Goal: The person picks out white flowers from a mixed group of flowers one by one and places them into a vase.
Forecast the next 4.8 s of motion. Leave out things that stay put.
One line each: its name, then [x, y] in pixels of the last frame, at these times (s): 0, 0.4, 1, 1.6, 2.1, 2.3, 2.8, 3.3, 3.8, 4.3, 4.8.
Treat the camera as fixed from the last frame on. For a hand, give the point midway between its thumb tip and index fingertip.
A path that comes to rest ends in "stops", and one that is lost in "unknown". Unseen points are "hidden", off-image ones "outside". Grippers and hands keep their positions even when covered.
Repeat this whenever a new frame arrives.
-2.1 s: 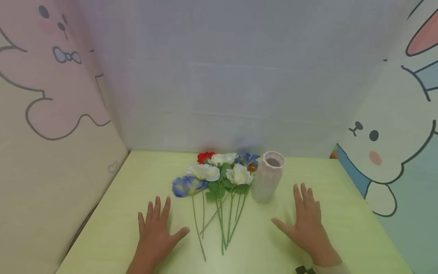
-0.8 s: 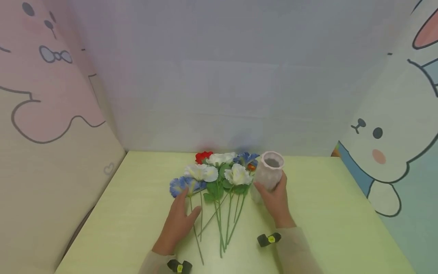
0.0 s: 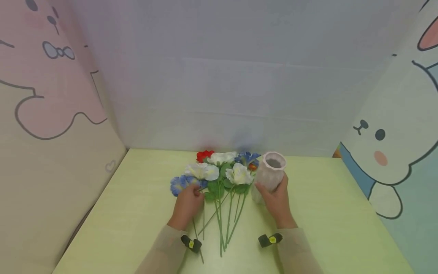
white iris flower: [203, 173] [202, 172] [200, 165] [200, 146] [210, 127] [215, 119] [233, 110] [235, 94] [246, 90] [252, 104] [256, 112]
left hand: [201, 190] [200, 191] [198, 183] [204, 164] [215, 146] [222, 140] [237, 132] [245, 116] [254, 116] [259, 128] [262, 136]

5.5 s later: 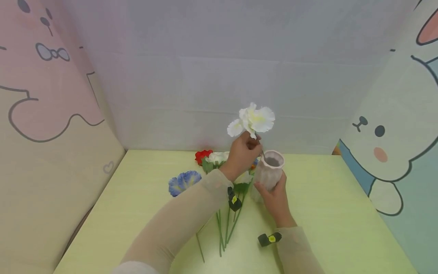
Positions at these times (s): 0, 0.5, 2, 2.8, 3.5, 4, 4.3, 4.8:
white iris flower: [252, 123] [256, 132] [278, 156] stops
white iris flower: [244, 178] [244, 178] [244, 178] [244, 178] [244, 178] [244, 178] [244, 178] [233, 175]
left hand: [259, 143] [263, 151] [244, 166] [220, 189] [218, 200] [216, 202] stops

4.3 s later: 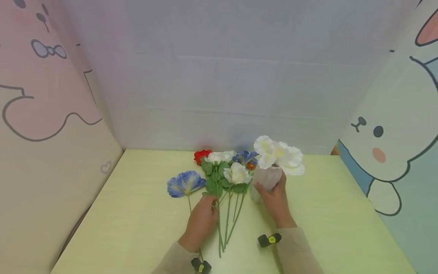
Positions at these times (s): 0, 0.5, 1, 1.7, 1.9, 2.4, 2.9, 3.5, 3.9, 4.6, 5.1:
white iris flower: [237, 174] [237, 175] [235, 175] [234, 174] [235, 174] [233, 169] [200, 165] [193, 163] [182, 156] [190, 146] [193, 136]
left hand: [216, 205] [216, 206] [217, 207] [222, 209] [224, 208] [230, 212] [227, 208] [224, 199] [215, 186] [223, 176] [228, 163]

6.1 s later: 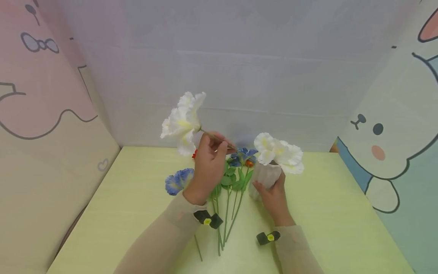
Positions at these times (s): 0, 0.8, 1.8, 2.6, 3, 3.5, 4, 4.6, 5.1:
white iris flower: [185, 124] [201, 115] [220, 120] [242, 108] [247, 111] [246, 114] [262, 129] [268, 130] [267, 134]
pale pink ceramic vase: [266, 174] [264, 174] [265, 174] [264, 174] [264, 174] [262, 179] [264, 184] [266, 182] [267, 181]
left hand: [225, 141] [236, 133] [250, 140] [255, 135] [259, 138] [260, 143] [263, 145] [265, 147] [264, 149]

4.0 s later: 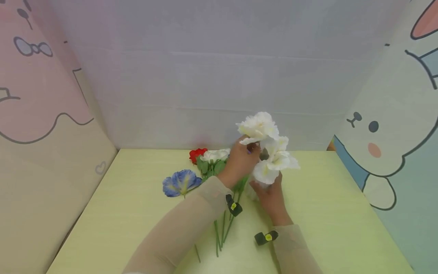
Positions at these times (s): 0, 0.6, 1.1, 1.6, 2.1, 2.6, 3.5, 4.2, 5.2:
left hand: [259, 145] [262, 147] [261, 149] [248, 150] [225, 165] [210, 179] [212, 192] [213, 199] [212, 199]

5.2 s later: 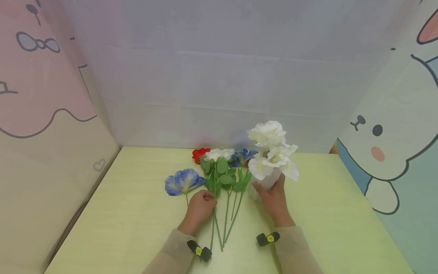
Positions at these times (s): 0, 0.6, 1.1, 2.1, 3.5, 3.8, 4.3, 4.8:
white rose with leafy stem: [215, 155] [213, 154] [210, 149] [180, 144] [151, 136] [154, 120] [144, 94] [133, 74]
left hand: [214, 199] [214, 199] [215, 198] [207, 183] [206, 164] [211, 149] [208, 128] [201, 107]

